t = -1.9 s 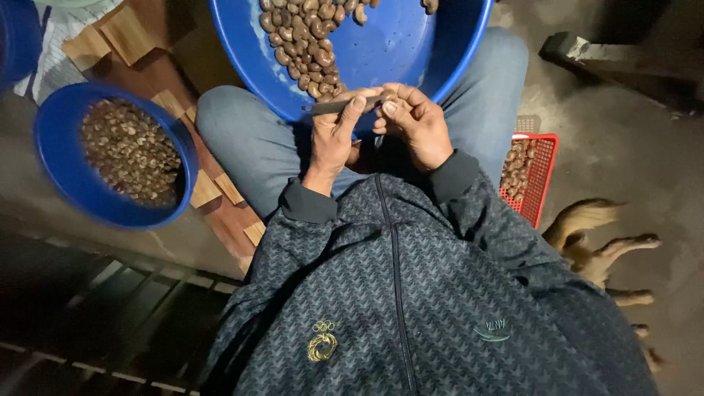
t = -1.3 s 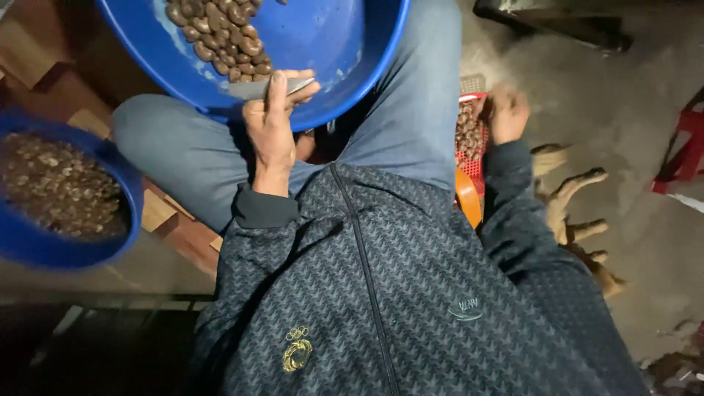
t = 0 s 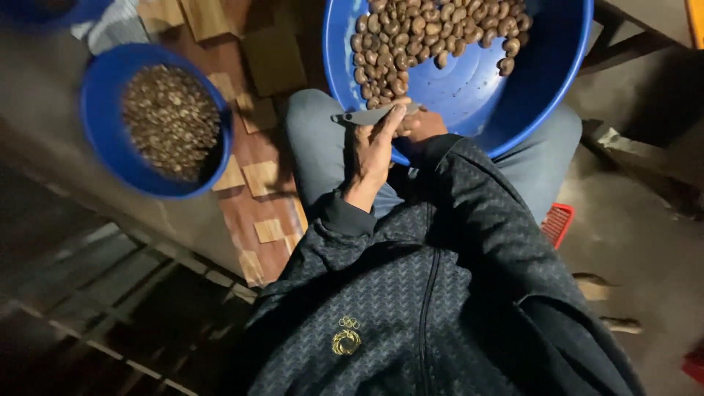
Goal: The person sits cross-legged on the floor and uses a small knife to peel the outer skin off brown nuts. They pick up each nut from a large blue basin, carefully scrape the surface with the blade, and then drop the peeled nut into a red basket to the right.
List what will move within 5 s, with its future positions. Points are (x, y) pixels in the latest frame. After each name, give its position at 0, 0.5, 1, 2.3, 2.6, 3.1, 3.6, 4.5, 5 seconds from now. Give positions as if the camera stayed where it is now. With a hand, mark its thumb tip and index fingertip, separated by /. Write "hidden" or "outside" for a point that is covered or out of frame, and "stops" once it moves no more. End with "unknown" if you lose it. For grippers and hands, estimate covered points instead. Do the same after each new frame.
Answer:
small knife: (376, 114) (380, 123) (395, 124) (398, 127) (397, 127) (403, 126) (406, 128) stops
brown nut: hidden hidden (431, 119) (436, 128) (436, 129) (440, 129) (441, 128) (446, 131) (442, 138)
left hand: (405, 105)/(410, 99) (404, 116)/(409, 106) (421, 119)/(426, 112) (424, 126)/(433, 123) (426, 124)/(433, 120) (426, 127)/(434, 121) (431, 130)/(437, 128) stops
right hand: (402, 126)/(403, 123) (393, 143)/(400, 135) (434, 124)/(427, 116) (428, 139)/(436, 117) (429, 139)/(436, 118) (433, 137)/(440, 118) (433, 139)/(441, 117) (435, 145)/(442, 129) (430, 151)/(443, 129)

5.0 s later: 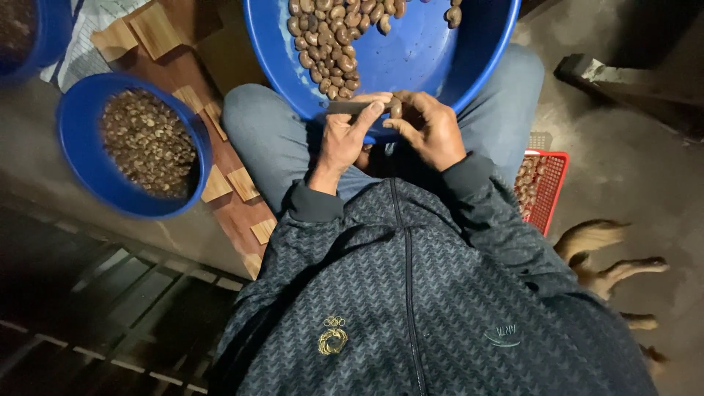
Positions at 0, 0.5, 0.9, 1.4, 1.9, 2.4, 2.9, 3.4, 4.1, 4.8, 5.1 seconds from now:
right hand: (386, 124)/(395, 99) (386, 123)/(391, 98) (392, 115)/(395, 93) (397, 112)/(399, 91) (398, 112)/(396, 90) (395, 115)/(396, 88) (387, 115)/(389, 92) (395, 109)/(396, 87) (396, 106)/(397, 89) (391, 110)/(395, 91) (389, 107)/(395, 87)

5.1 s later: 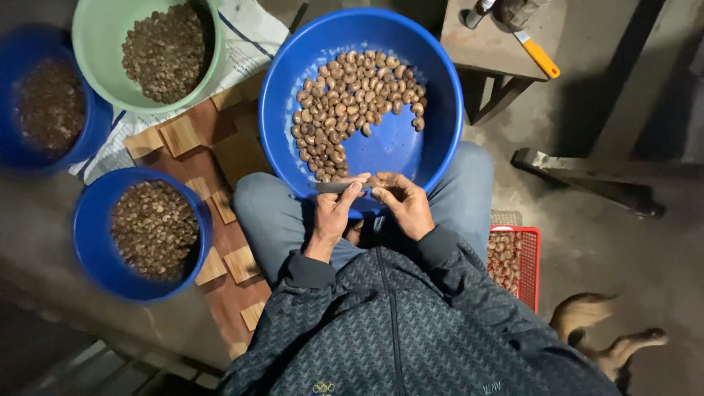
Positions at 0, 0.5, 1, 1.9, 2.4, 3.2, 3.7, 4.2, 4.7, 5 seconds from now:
right hand: (371, 191)/(375, 176) (373, 192)/(378, 176) (372, 195)/(376, 178) (374, 200)/(378, 189) (376, 198)/(378, 189) (373, 201)/(374, 192) (379, 196)/(377, 183) (382, 192)/(378, 184) stops

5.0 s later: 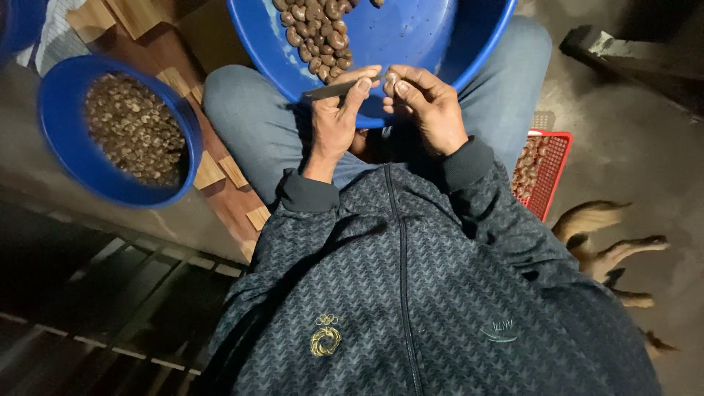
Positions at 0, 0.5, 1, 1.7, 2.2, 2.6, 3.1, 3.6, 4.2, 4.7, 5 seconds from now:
small knife: (339, 89) (342, 90) (347, 93) (322, 85) (333, 86) (331, 86) (313, 87) (280, 80) (321, 87) (324, 93) (330, 96)
brown nut: (391, 85) (389, 89) (391, 88) (550, 43) hidden hidden hidden hidden hidden hidden hidden
left hand: (366, 86)/(372, 72) (371, 88)/(378, 78) (375, 92)/(381, 86) (350, 78)/(358, 69) (360, 82)/(365, 75) (353, 82)/(358, 72) (328, 80)/(338, 65) (289, 63)/(307, 44) (333, 80)/(350, 67) (345, 85)/(356, 73) (349, 88)/(360, 83)
right hand: (401, 87)/(394, 69) (397, 90)/(386, 72) (388, 100)/(388, 80) (555, 46)/(556, 37) (564, 160)/(556, 156) (613, 60)/(625, 44) (368, 30)/(355, 13) (344, 37)/(332, 19) (369, 85)/(364, 64) (382, 86)/(373, 76) (379, 86)/(377, 71)

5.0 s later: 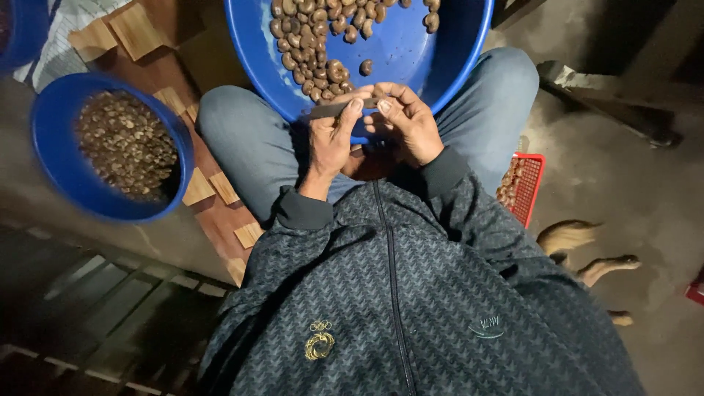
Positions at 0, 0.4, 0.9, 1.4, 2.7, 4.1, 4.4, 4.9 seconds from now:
right hand: (382, 101)/(379, 88) (376, 104)/(373, 86) (381, 103)/(375, 86) (383, 106)/(375, 91) (376, 113)/(376, 89) (383, 108)/(377, 91) (376, 112)/(376, 92) (375, 114)/(376, 92)

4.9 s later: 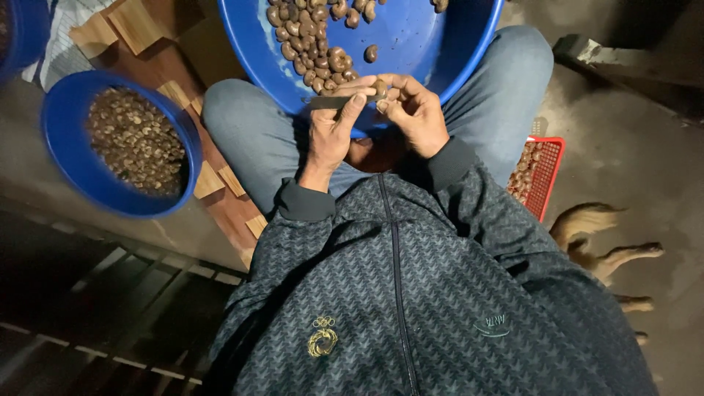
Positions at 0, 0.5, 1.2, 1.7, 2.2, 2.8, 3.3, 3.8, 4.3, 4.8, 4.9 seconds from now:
right hand: (379, 104)/(379, 80) (375, 107)/(376, 81) (376, 109)/(378, 80) (373, 108)/(378, 79) (373, 112)/(377, 83) (379, 106)/(379, 77) (379, 103)/(379, 82) (379, 106)/(381, 82) (389, 94)/(384, 83) (382, 103)/(377, 78) (382, 104)/(379, 80)

